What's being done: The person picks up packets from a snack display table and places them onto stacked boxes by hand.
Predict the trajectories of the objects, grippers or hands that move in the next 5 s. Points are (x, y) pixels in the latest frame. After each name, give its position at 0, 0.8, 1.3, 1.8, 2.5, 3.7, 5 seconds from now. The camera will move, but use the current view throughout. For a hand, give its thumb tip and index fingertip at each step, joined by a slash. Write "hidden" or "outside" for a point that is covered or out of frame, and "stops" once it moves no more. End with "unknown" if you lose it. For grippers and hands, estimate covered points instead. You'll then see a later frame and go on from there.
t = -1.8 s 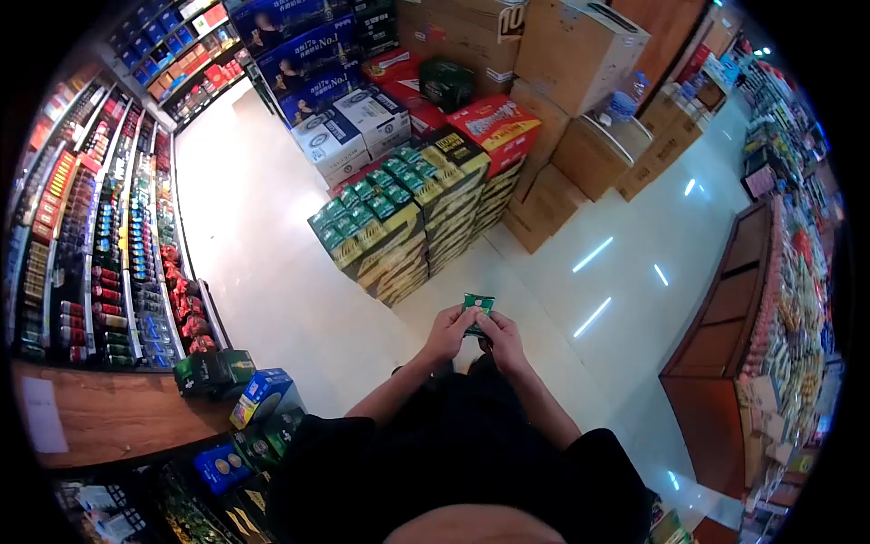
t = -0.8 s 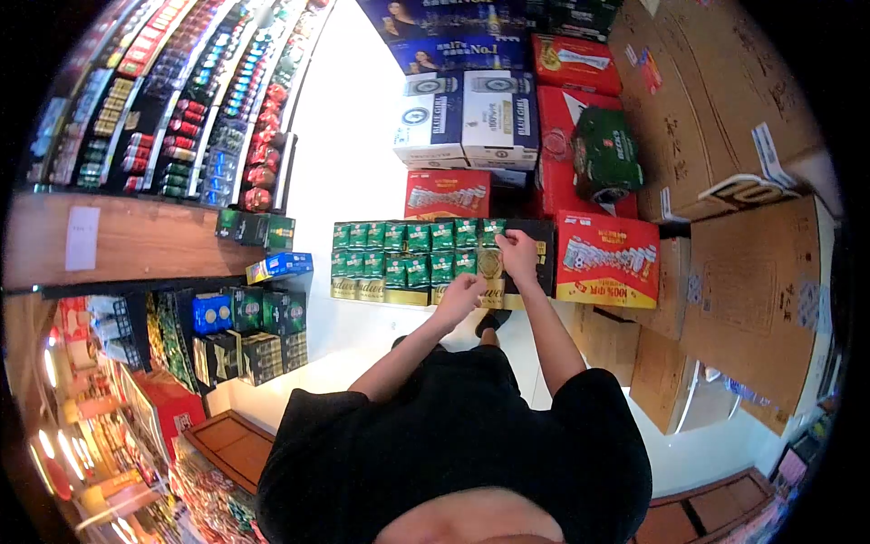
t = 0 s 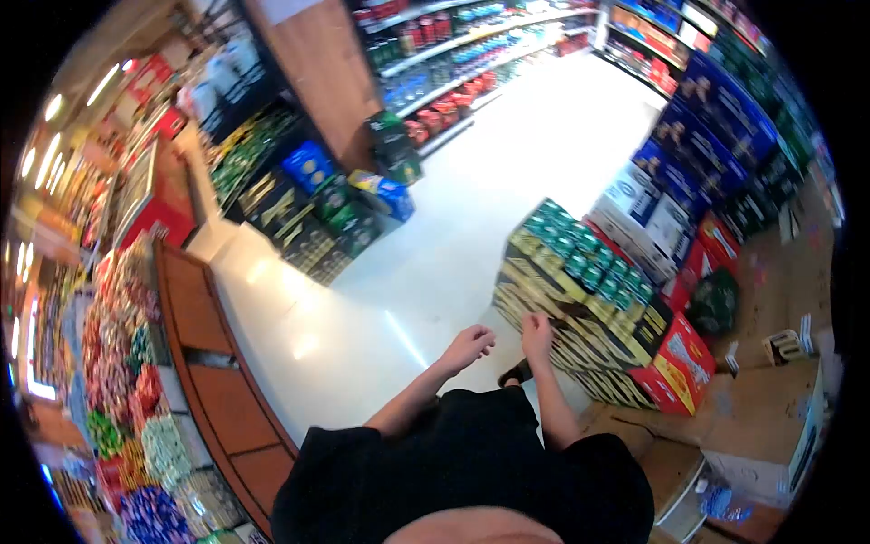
small green snack packet: hidden hidden hidden hidden hidden (168, 352) (389, 366)
left hand: (493, 335)/(493, 338) (229, 369)/(237, 368) (188, 376)/(194, 376) (149, 339)/(154, 339) (138, 345)/(145, 348) (168, 351)/(172, 349) (383, 361)/(376, 362)
right hand: (525, 315)/(529, 315) (260, 340)/(267, 337) (192, 361)/(196, 358) (150, 336)/(154, 334) (138, 337)/(137, 337) (165, 352)/(168, 350) (396, 363)/(390, 363)

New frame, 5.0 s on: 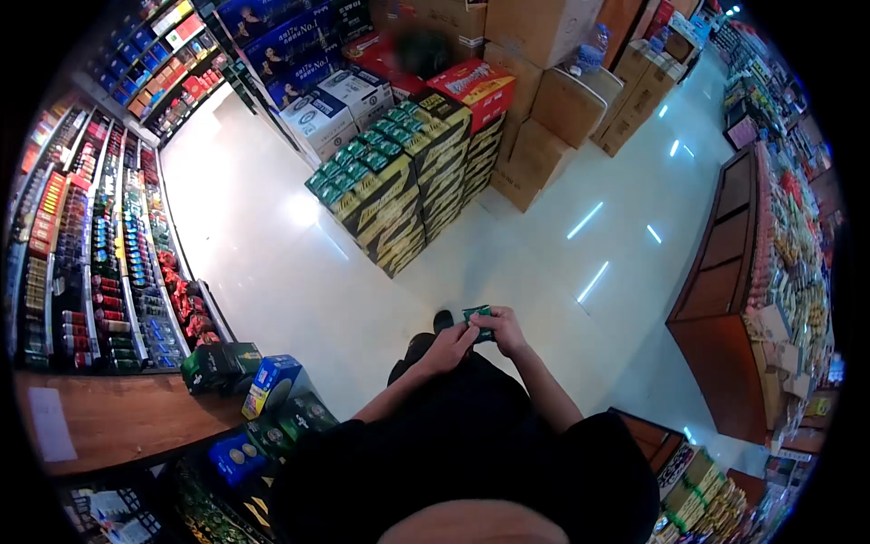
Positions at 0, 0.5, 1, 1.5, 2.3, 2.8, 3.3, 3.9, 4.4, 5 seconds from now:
small green snack packet: (478, 322) (456, 167) (431, 115) (420, 117) hidden hidden hidden hidden hidden hidden
left hand: (475, 327)/(474, 340) (456, 172)/(457, 178) (439, 109)/(442, 117) (445, 122)/(445, 128) (443, 400)/(428, 403) outside outside outside outside outside
right hand: (475, 315)/(475, 322) (460, 159)/(459, 166) (436, 112)/(434, 114) (428, 113)/(432, 110) (444, 403)/(439, 411) (453, 536)/(455, 533) outside outside outside outside

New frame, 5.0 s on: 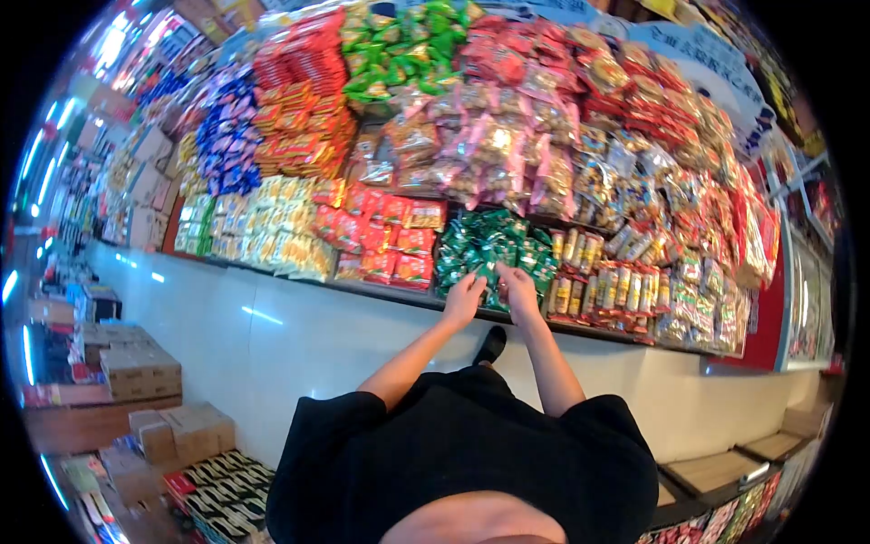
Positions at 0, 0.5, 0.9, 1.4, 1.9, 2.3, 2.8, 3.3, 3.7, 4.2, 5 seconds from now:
small green snack packet: (489, 276) (307, 401) (253, 450) (206, 467) (201, 490) (179, 507) (178, 506) (182, 515) (189, 515) (188, 519) hidden
left hand: (482, 280)/(482, 291) (301, 402)/(316, 405) (253, 449)/(262, 447) (206, 469)/(210, 466) (205, 491)/(205, 486) (183, 505)/(185, 502) (180, 506)/(183, 502) (180, 516)/(180, 512) (183, 514)/(185, 511) (180, 503)/(181, 501) (222, 482)/(225, 484)
right hand: (500, 268)/(500, 274) (304, 390)/(309, 389) (250, 448)/(257, 449) (208, 466)/(215, 467) (199, 491)/(204, 491) (176, 506)/(182, 508) (177, 506)/(181, 504) (184, 512)/(185, 510) (187, 513)/(190, 510) (183, 512)/(184, 508) (289, 497)/(293, 497)

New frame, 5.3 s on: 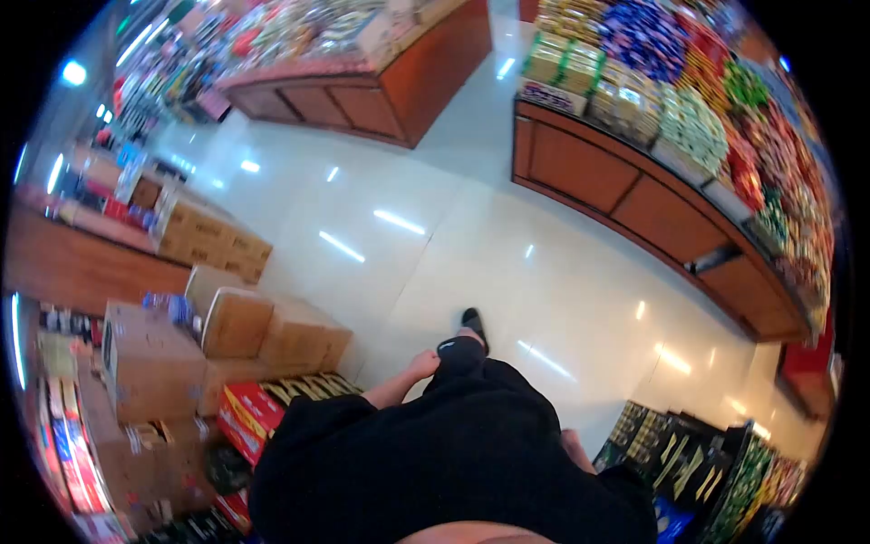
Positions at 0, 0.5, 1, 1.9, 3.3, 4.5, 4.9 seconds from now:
small green snack packet: hidden hidden hidden hidden (791, 236) (741, 293) (695, 281)
left hand: (439, 360)/(435, 365) (508, 298)/(504, 303) (639, 243)/(632, 247) (728, 231)/(725, 232) (790, 234)/(785, 234) (747, 292)/(745, 290) (693, 283)/(689, 280)
right hand: (550, 434)/(547, 439) (634, 390)/(631, 392) (618, 406)/(611, 410) (764, 273)/(761, 275) (794, 236)/(794, 238) (737, 287)/(732, 295) (693, 275)/(692, 284)

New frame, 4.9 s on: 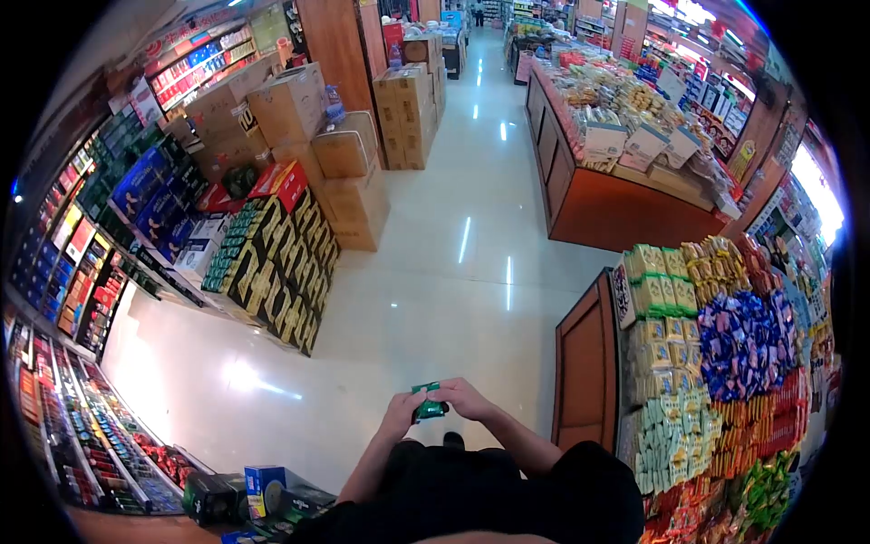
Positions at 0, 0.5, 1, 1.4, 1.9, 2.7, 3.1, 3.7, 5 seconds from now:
small green snack packet: (430, 401) (372, 297) (341, 233) (311, 180) (290, 167) (253, 201) (248, 199) hidden hidden
left hand: (423, 392)/(432, 401) (367, 287)/(377, 292) (333, 222)/(341, 230) (306, 175)/(315, 179) (288, 165)/(292, 171) (255, 197)/(254, 203) (256, 199)/(255, 199) (324, 201)/(329, 205) (455, 517)/(457, 504)
right hand: (431, 392)/(426, 400) (375, 292)/(371, 300) (343, 226)/(341, 234) (311, 173)/(314, 180) (291, 165)/(296, 169) (256, 202)/(266, 202) (262, 200)/(268, 199) (328, 210)/(335, 212) (465, 492)/(476, 494)

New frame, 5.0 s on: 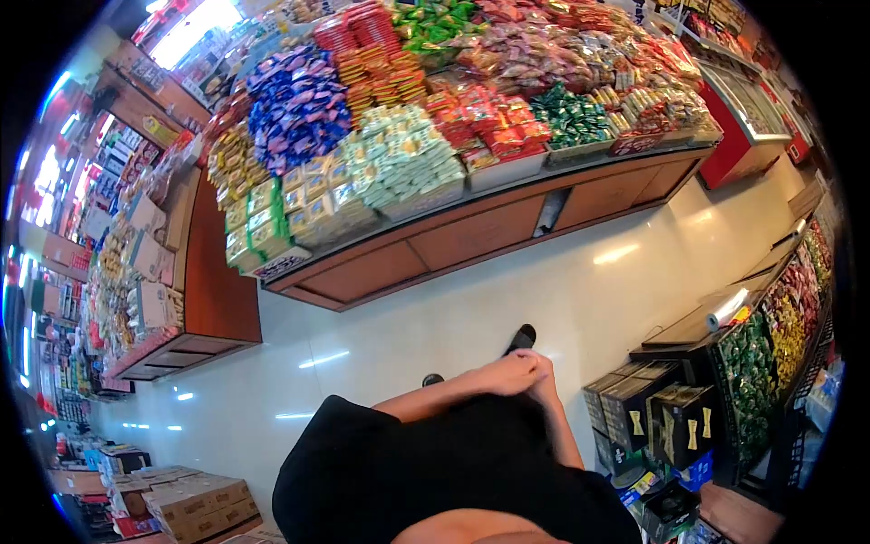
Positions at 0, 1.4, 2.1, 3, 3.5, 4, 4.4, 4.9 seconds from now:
small green snack packet: hidden hidden (586, 119) (580, 340) (495, 508) outside outside outside
left hand: (546, 373)/(532, 374) (576, 112)/(570, 125) (586, 118)/(582, 125) (568, 352)/(579, 342) (485, 517)/(500, 500) outside outside outside
right hand: (517, 368)/(514, 357) (582, 116)/(586, 112) (580, 112)/(582, 118) (577, 345)/(575, 349) (494, 520)/(497, 514) outside outside outside

